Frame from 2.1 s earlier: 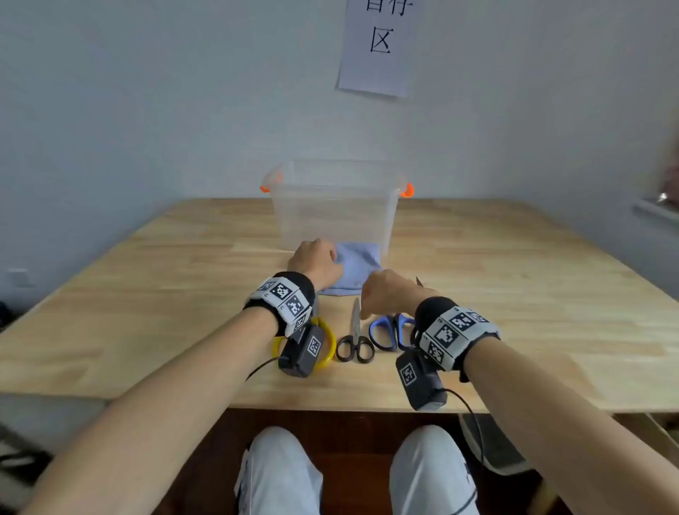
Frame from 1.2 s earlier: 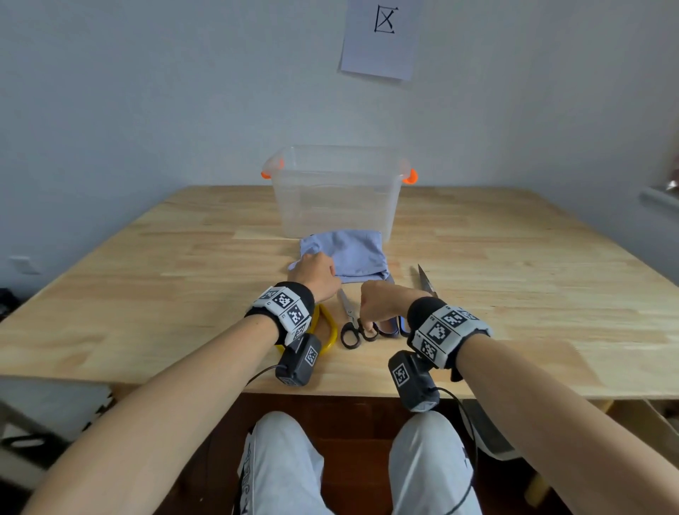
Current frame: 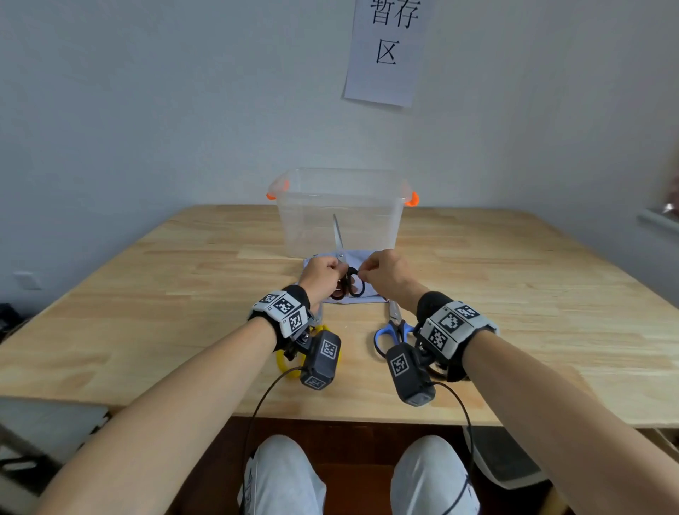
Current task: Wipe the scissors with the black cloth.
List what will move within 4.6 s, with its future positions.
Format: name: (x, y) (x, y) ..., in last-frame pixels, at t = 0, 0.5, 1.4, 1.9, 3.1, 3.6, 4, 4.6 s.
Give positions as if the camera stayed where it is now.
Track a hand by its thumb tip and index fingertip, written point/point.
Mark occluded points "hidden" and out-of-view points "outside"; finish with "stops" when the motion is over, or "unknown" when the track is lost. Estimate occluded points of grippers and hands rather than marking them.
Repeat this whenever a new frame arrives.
small black-handled scissors: (342, 259) (331, 254) (327, 258) (338, 253) (350, 252) (348, 253) (352, 247) (356, 250)
blue-grey cloth: (359, 282) (359, 282) (350, 269) (363, 269) (355, 278) (351, 277) (350, 274) (355, 277)
left hand: (344, 264)/(345, 276) (331, 260)/(332, 273) (326, 264)/(331, 274) (337, 256)/(339, 270) (344, 264)/(343, 259) (340, 260)/(342, 260) (342, 255)/(345, 257) (347, 261)/(349, 257)
right hand: (365, 272)/(365, 275) (391, 275)/(391, 274) (391, 286)/(393, 281) (407, 262)/(403, 262) (358, 252)/(355, 257) (351, 256)/(351, 259) (350, 245)/(351, 256) (357, 255)/(353, 257)

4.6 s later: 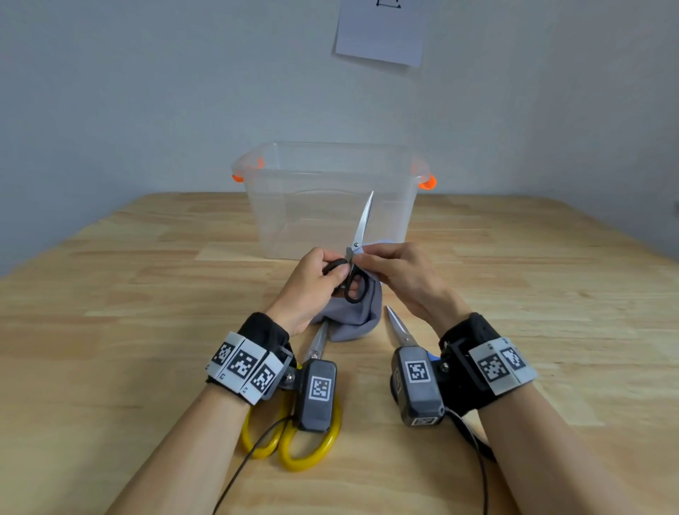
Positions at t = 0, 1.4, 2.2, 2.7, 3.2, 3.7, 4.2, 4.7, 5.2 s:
left hand: (342, 266)/(345, 261) (339, 266)/(338, 263) (338, 273)/(336, 271) (337, 272)/(336, 271) (337, 277)/(336, 272) (337, 271)/(335, 262) (342, 274)/(338, 269) (340, 269)/(344, 270) (334, 266)/(338, 267)
right hand: (356, 259)/(350, 261) (354, 259)/(346, 260) (351, 258)/(350, 267) (354, 257)/(349, 264) (347, 259)/(352, 272) (363, 250)/(356, 260) (351, 260)/(355, 266) (347, 251)/(358, 279) (351, 259)/(344, 271)

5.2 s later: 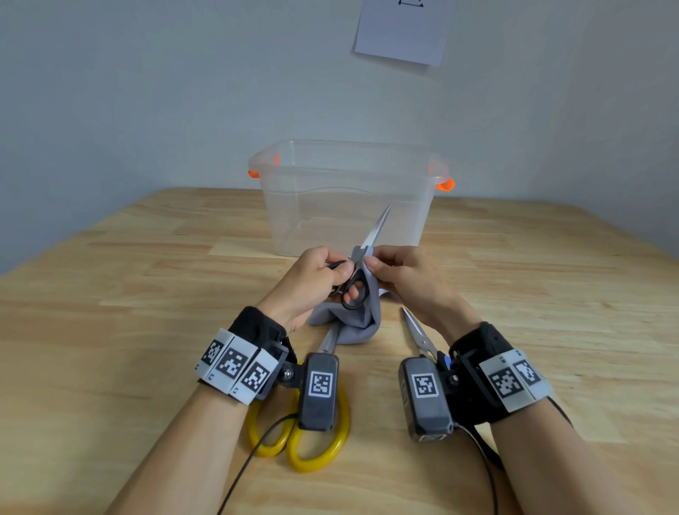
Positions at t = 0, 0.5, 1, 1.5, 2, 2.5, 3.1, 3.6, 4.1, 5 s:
blue-grey cloth: (363, 311) (366, 311) (364, 309) (365, 309) (366, 308) (359, 311) (361, 304) (360, 304) (362, 299) (362, 296)
right hand: (365, 258)/(358, 271) (364, 254)/(365, 274) (368, 258)/(367, 271) (360, 250)/(374, 276) (359, 250)/(378, 270) (363, 254)/(362, 265) (372, 248)/(363, 262) (361, 254)/(366, 278) (372, 246)/(377, 277) (368, 247)/(383, 284)

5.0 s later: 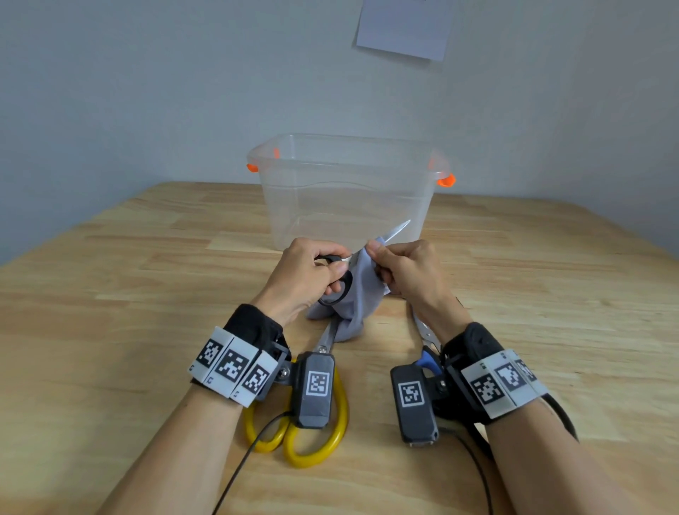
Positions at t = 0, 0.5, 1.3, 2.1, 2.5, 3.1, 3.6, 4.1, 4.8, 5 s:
blue-grey cloth: (361, 291) (364, 289) (365, 286) (362, 287) (370, 277) (372, 275) (372, 276) (379, 271) (364, 292) (362, 296)
right hand: (368, 242)/(382, 279) (379, 238)/(392, 271) (385, 234)/(399, 268) (374, 237)/(387, 269) (394, 226)/(404, 258) (400, 224)/(403, 255) (399, 222)/(405, 255) (410, 221)/(407, 254) (379, 250)/(382, 264) (370, 260)/(372, 268)

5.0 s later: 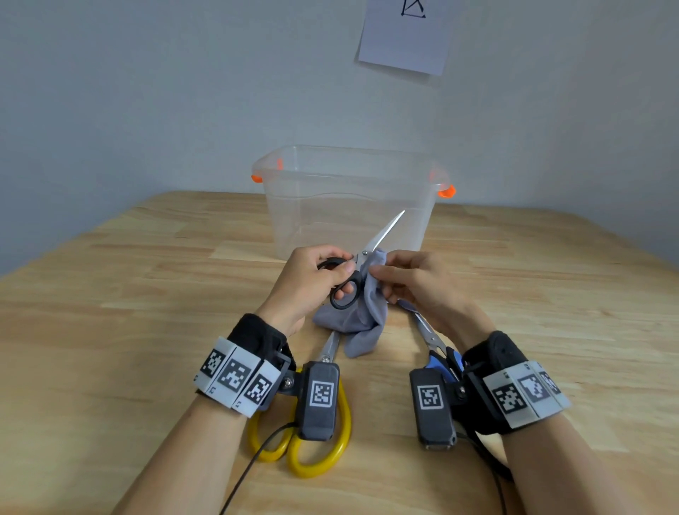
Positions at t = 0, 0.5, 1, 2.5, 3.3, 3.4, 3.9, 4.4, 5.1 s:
small black-handled scissors: (363, 255) (368, 260) (366, 264) (364, 251) (372, 256) stops
blue-grey cloth: (365, 306) (364, 308) (366, 309) (380, 301) (373, 314) stops
left hand: (350, 266)/(355, 261) (352, 265)/(356, 266) (351, 270)/(358, 269) (352, 260)/(358, 262) (358, 267)/(363, 274) (361, 269)/(367, 278) (361, 268)/(369, 277) (360, 268)/(367, 280) (359, 267)/(366, 275)
right hand: (373, 270)/(375, 278) (374, 256)/(372, 273) (377, 255)/(386, 275) (398, 253)/(400, 265) (376, 256)/(378, 277) (376, 255)/(382, 278) (374, 257)/(383, 272) (373, 253)/(386, 275) (379, 257)/(382, 276)

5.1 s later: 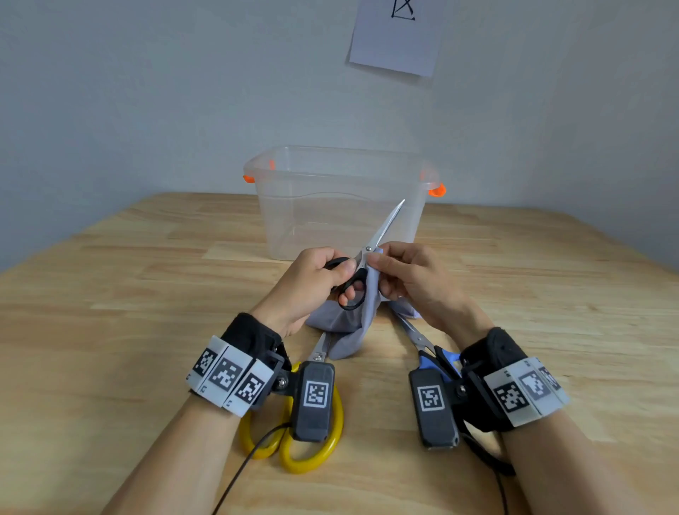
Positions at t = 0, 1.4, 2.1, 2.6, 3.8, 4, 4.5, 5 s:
small black-handled scissors: (367, 252) (369, 260) (366, 267) (342, 252) (355, 255) stops
blue-grey cloth: (361, 312) (363, 312) (367, 307) (373, 305) (375, 310) (374, 314) (371, 316) (367, 324)
left hand: (349, 264)/(356, 272) (350, 263)/(355, 277) (347, 265)/(347, 279) (322, 259)/(328, 267) (335, 261)/(341, 272) stops
right hand: (370, 255)/(373, 273) (366, 256)/(379, 260) (377, 251)/(386, 257) (394, 254)/(417, 267) (391, 264)/(393, 268) (379, 267)/(385, 265) (394, 265)/(385, 283) (380, 296)/(387, 293)

